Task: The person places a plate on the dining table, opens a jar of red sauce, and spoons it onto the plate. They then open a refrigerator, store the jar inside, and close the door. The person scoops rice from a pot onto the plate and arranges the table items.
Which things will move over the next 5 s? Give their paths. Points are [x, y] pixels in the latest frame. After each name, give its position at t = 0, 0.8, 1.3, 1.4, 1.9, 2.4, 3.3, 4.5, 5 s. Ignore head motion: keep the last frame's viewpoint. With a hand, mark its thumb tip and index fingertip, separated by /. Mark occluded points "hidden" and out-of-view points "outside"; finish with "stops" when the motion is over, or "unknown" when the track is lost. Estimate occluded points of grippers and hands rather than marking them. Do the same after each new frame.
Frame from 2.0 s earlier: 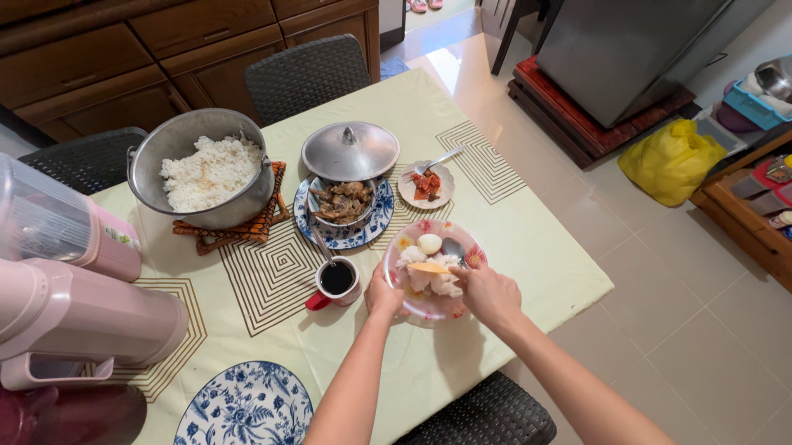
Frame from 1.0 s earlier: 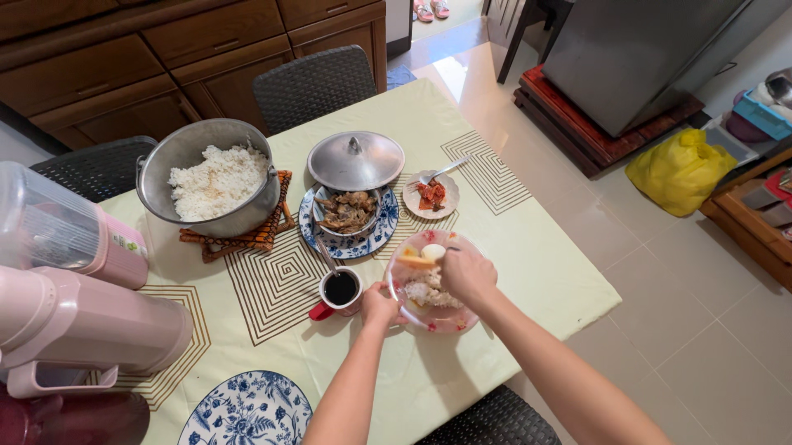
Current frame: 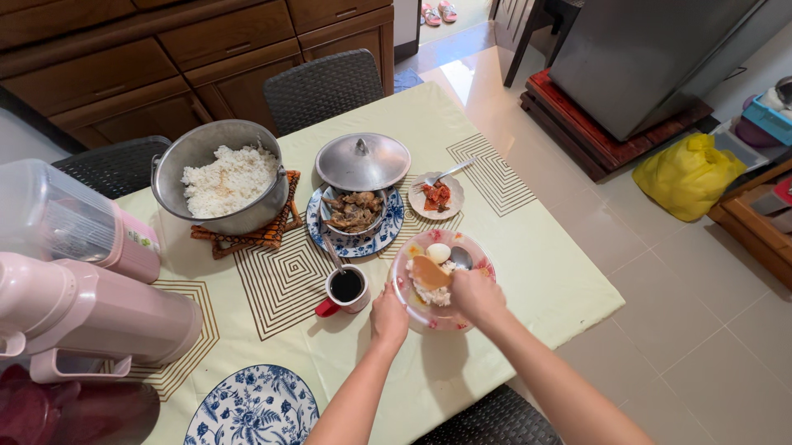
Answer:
wooden rice paddle: [433, 273] [439, 274] [426, 186] [388, 142] [225, 121] [227, 138] [243, 182] [208, 185] [242, 183]
left hand: [400, 302]/[390, 283] [400, 317]/[399, 319] [346, 208]/[347, 207] [285, 194]/[285, 195] [232, 208]/[138, 190] [241, 194]/[152, 191] [241, 196]/[149, 192] [243, 197]/[142, 199] [241, 196]/[139, 198]
right hand: [452, 291]/[456, 289] [469, 281]/[468, 282] [443, 194]/[456, 202] [408, 159]/[415, 166] [239, 113]/[239, 105] [236, 133]/[245, 132] [256, 169]/[265, 171] [229, 179]/[221, 183] [249, 179]/[242, 179]

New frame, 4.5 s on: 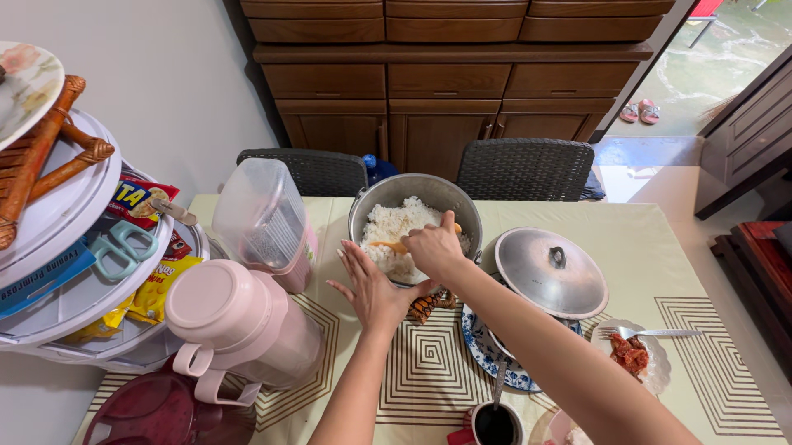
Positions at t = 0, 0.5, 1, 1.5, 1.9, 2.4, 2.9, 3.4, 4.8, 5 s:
wooden rice paddle: [398, 246] [431, 258] [451, 223] [663, 413] outside outside outside outside outside outside
pink floral plate: [562, 431] [562, 431] [562, 431] [562, 431] [562, 431] outside outside [570, 444] outside outside
left hand: [439, 285]/[345, 244] [439, 285]/[345, 244] [376, 235]/[362, 221] [536, 312]/[541, 284] [628, 403]/[645, 397] outside/[595, 426] outside/[548, 427] outside/[546, 423] outside/[558, 426] outside/[556, 428]
right hand: [423, 250]/[410, 247] [442, 259]/[432, 253] [466, 221]/[457, 218] [691, 437]/[671, 410] outside outside outside outside outside outside

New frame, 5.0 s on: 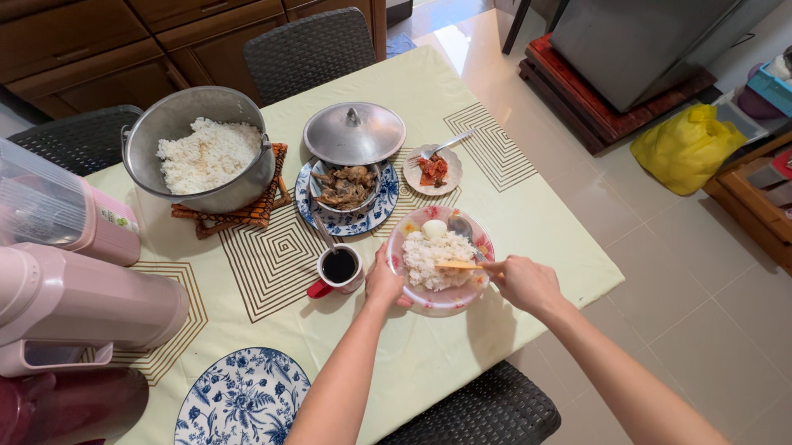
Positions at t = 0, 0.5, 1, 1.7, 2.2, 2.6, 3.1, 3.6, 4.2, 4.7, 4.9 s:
wooden rice paddle: [462, 265] [449, 246] [449, 238] [421, 239] [452, 249] [458, 276] [450, 213] [217, 99] [189, 105] [212, 154] [215, 154]
left hand: [401, 272]/[384, 242] [398, 269]/[383, 241] [400, 272]/[382, 241] [397, 261]/[381, 243] [390, 281]/[374, 246] [389, 263]/[390, 262] [266, 205]/[281, 211] [151, 183]/[115, 173] [187, 186]/[131, 174] [189, 187]/[122, 173] [188, 188]/[122, 175]
right hand: [498, 280]/[482, 266] [489, 263]/[470, 247] [483, 256]/[470, 243] [455, 241]/[442, 236] [487, 268]/[477, 255] [491, 273]/[481, 263] [479, 208]/[469, 203] [265, 121]/[244, 103] [214, 99]/[212, 91] [215, 139]/[225, 135] [218, 130]/[228, 129]

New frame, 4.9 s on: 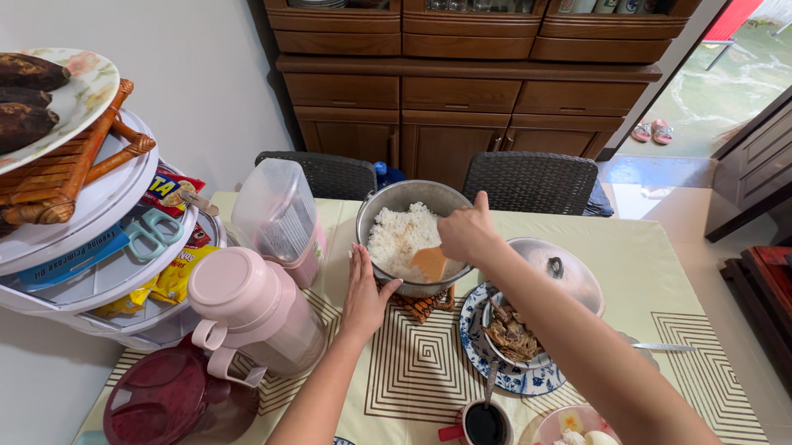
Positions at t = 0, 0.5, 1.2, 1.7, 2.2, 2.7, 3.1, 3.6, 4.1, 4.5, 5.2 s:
wooden rice paddle: [433, 261] [426, 261] [539, 295] outside outside outside [481, 244] [394, 224] [402, 231] [402, 231] hidden
metal pot lid: [553, 278] [553, 278] [553, 278] [553, 278] [553, 278] [553, 278] [553, 278] [553, 278] [541, 277] [553, 264] [425, 211]
left hand: [398, 281]/[358, 244] [398, 283]/[360, 247] [420, 298]/[426, 277] [550, 371]/[560, 364] [567, 389]/[572, 386] [507, 359]/[513, 354] [406, 309]/[404, 292] [377, 285]/[352, 266] [383, 249]/[353, 242] [378, 255]/[362, 242] [364, 249]/[363, 238]
right hand: [448, 244]/[456, 246] [449, 251]/[447, 246] [571, 301]/[567, 291] outside outside outside [515, 291]/[500, 261] [420, 236]/[417, 223] [554, 258]/[560, 255] [553, 241]/[565, 243] [417, 192]/[427, 183]

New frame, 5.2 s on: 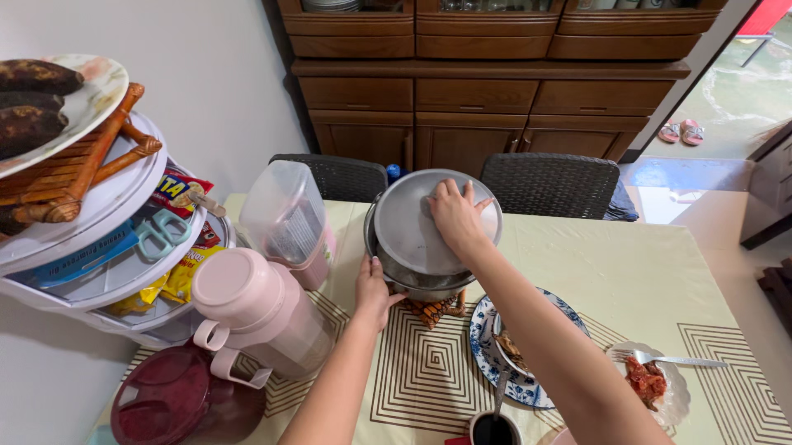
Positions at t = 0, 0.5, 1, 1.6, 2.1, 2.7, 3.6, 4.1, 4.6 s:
metal pot lid: [437, 222] [427, 234] [429, 235] [389, 264] stops
metal rice pot: [422, 257] [422, 257] [422, 257] [429, 255] [405, 270] [389, 280] stops
bamboo trivet: [431, 308] [431, 308] [431, 308] [425, 311] [409, 330] [393, 333] stops
small white saucer of red food with fork: [646, 384] [646, 384] [646, 384] [646, 384] [646, 384] [646, 384] [644, 389] [678, 386] [684, 381]
blue floral plate with bowl of meat: [519, 352] [519, 352] [519, 352] [519, 352] [519, 352] [519, 352] [519, 352] [531, 346] [549, 350]
left hand: [375, 260]/[374, 248] [380, 258]/[371, 246] [395, 250]/[363, 254] [390, 299]/[399, 310] [366, 314]/[385, 328] [393, 362]/[397, 367] [463, 367]/[465, 357] [477, 362]/[466, 332] [492, 365]/[480, 341]
right hand: [429, 200]/[441, 191] [420, 213]/[432, 203] [458, 206]/[482, 197] [497, 224]/[478, 234] [476, 234]/[457, 249] [607, 298]/[590, 293] [685, 413]/[683, 420] [692, 417]/[689, 425] [691, 410]/[691, 419]

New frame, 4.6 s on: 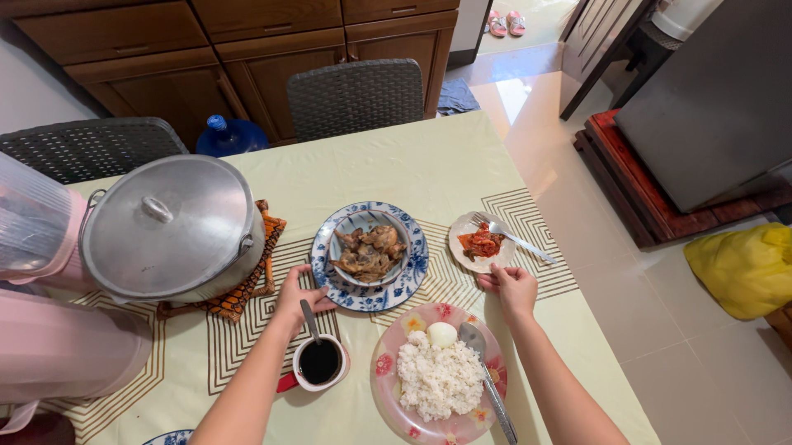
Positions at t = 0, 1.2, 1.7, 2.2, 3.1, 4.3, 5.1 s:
pink floral plate: [438, 375] [462, 366] [469, 363] [471, 386] stops
red coffee mug: [319, 362] [326, 368] [355, 349] [362, 349] [366, 343] stops
metal teaspoon: [311, 321] [311, 321] [311, 321] [311, 321] [364, 335] [354, 303] [354, 303]
empty blue floral plate: [171, 439] [171, 439] [171, 439] [171, 439] [171, 439] [171, 439] [192, 421]
left hand: [326, 288]/[314, 270] [297, 384]/[306, 395] [329, 366]/[335, 379] [335, 368]/[337, 375] [313, 376]/[319, 372] outside outside
right hand: [495, 264]/[497, 271] [525, 359]/[516, 350] [530, 350]/[521, 343] [351, 326]/[360, 275] [363, 358]/[363, 342] outside/[238, 436] outside/[211, 415]

